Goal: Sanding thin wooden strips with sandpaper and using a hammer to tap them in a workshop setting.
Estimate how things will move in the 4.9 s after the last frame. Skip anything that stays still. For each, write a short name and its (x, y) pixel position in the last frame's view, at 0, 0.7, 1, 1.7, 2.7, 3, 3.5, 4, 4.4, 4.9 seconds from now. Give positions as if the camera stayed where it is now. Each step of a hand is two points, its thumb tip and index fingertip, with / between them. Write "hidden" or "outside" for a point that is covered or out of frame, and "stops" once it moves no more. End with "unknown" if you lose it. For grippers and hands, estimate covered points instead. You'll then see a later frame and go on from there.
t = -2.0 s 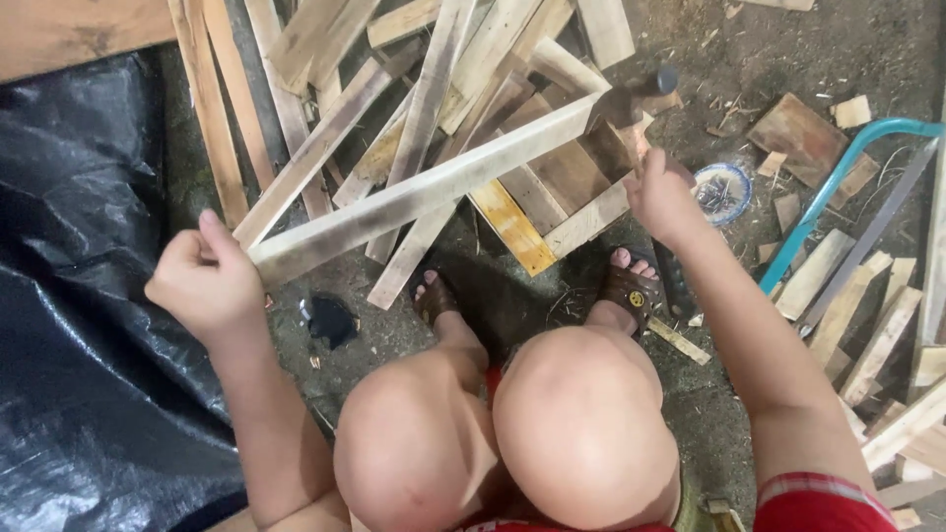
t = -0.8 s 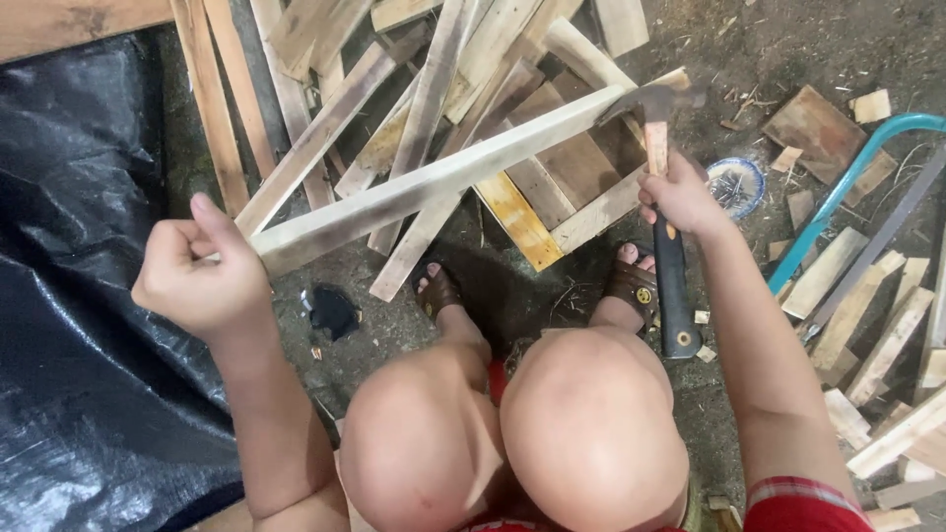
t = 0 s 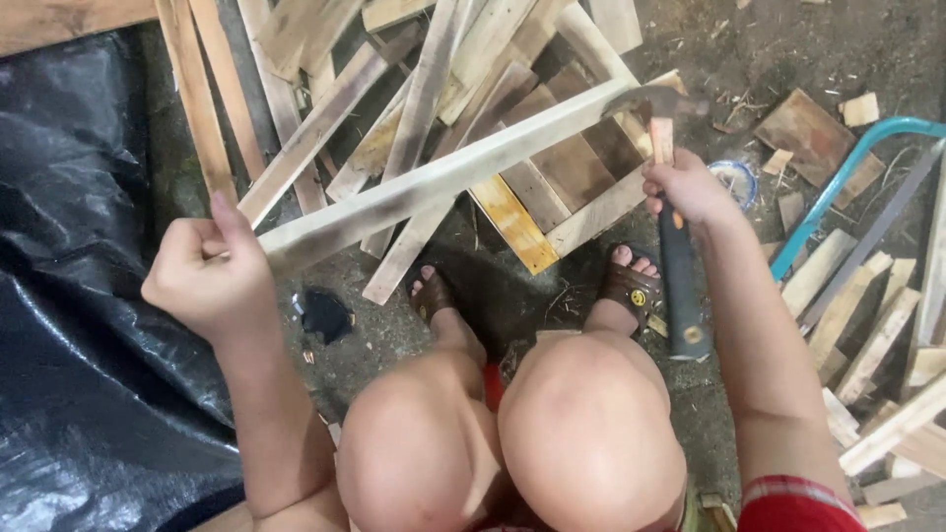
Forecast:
long pale wooden strip: (440, 177) (401, 206) (395, 195) (411, 186) (403, 206) (394, 224) (416, 249) (411, 250) (435, 272) (422, 266)
claw hammer: (673, 214) (676, 249) (675, 253) (728, 244) (755, 311) (847, 374) (851, 391) (836, 384) (867, 405) (867, 405)
left hand: (210, 198)/(229, 264) (148, 164)/(151, 219) (136, 142)/(144, 201) (138, 89)/(136, 164) (152, 170)/(155, 237) (198, 233)/(200, 269) (285, 308)/(285, 306) (181, 301)/(218, 326) (229, 341)/(240, 349) (217, 287)/(219, 316)
right hand: (645, 172)/(659, 166) (634, 209)/(637, 200) (635, 214)/(644, 200) (660, 210)/(664, 177) (684, 266)/(689, 254) (789, 297)/(795, 311) (851, 345)/(854, 374) (825, 349)/(851, 377) (803, 205)/(804, 217) (672, 138)/(703, 101)

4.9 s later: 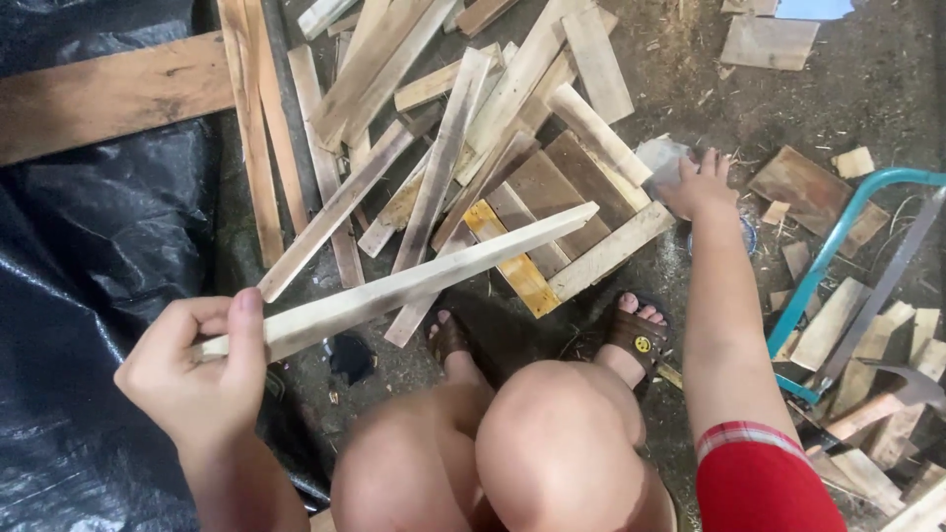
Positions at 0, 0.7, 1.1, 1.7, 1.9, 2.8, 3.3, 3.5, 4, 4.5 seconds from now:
long pale wooden strip: (406, 284) (395, 278) (386, 284) (395, 284) (400, 281) (405, 281) (409, 281) (431, 274) (449, 271) (466, 267)
grey-backed brown sandpaper piece: (664, 163) (688, 112) (570, 199) (546, 217) (488, 249) (490, 250) (558, 213) (579, 170) (568, 162) (571, 171)
left hand: (244, 291)/(244, 314) (284, 291)/(251, 297) (254, 303)/(248, 315) (228, 310)/(241, 313) (222, 304)/(240, 310) (218, 281)/(234, 324) (230, 295)/(255, 313) (260, 300)/(279, 318) (310, 301)/(321, 313) (336, 305)/(341, 312)
right hand: (656, 185)/(684, 153) (720, 117)/(746, 96) (563, 216)/(576, 185) (533, 221)/(530, 211) (477, 240)/(469, 242) (488, 248)/(474, 227) (571, 217)/(565, 193) (579, 222)/(580, 211) (578, 183)/(578, 181) (574, 185)/(568, 169)

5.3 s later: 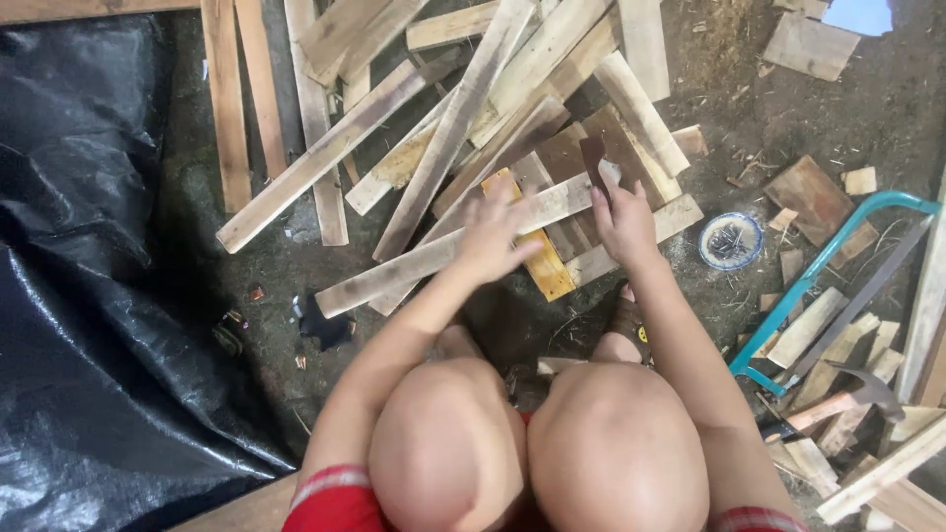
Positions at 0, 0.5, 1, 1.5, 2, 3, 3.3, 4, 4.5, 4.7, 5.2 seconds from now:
long pale wooden strip: (455, 248) (462, 237) (461, 249) (459, 256) (465, 252) (487, 246) (484, 259) (485, 262) (486, 257) (476, 254) (461, 259)
grey-backed brown sandpaper piece: (600, 167) (616, 190) (600, 164) (593, 157) (601, 161) (674, 178) (622, 169) (599, 183) (672, 194) (610, 175) (530, 187)
left hand: (540, 243)/(530, 191) (549, 232)/(569, 201) (546, 225)/(564, 190) (546, 226)/(563, 191) (547, 222)/(562, 187) (543, 227)/(553, 190) (533, 250)/(543, 212) (532, 249)/(542, 209) (531, 238)/(544, 202) (521, 226)/(531, 198) (478, 286)/(453, 241)
right hand: (592, 190)/(593, 193) (620, 219)/(612, 212) (601, 196)/(600, 172) (580, 179)/(577, 152) (598, 184)/(599, 168) (682, 190)/(660, 185) (640, 183)/(628, 182) (613, 187)/(594, 181) (672, 214)/(658, 215) (594, 219)/(601, 190) (550, 219)/(526, 187)

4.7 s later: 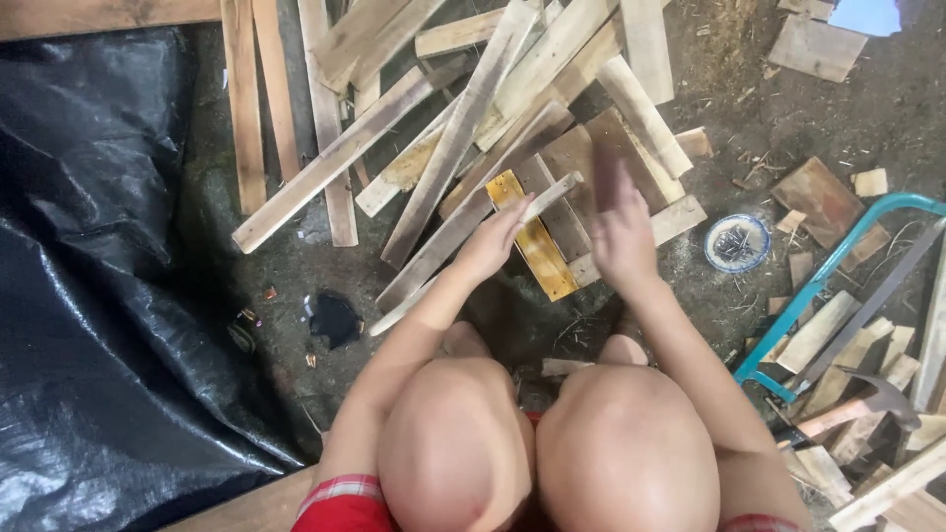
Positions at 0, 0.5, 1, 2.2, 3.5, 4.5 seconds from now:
long pale wooden strip: (477, 253) (465, 258) (466, 254) (496, 253) (496, 241) (509, 234)
grey-backed brown sandpaper piece: (609, 174) (531, 186) (603, 158) (502, 212) (577, 131) (516, 220)
left hand: (522, 225)/(532, 197) (481, 285)/(456, 240) (434, 303)/(418, 299) (471, 301)/(450, 293) (483, 302)/(442, 287) (476, 310)/(459, 294)
right hand: (593, 217)/(600, 189) (551, 218)/(527, 186) (593, 182)/(596, 155) (521, 229)/(507, 202) (569, 161)/(565, 136) (535, 249)/(513, 227)

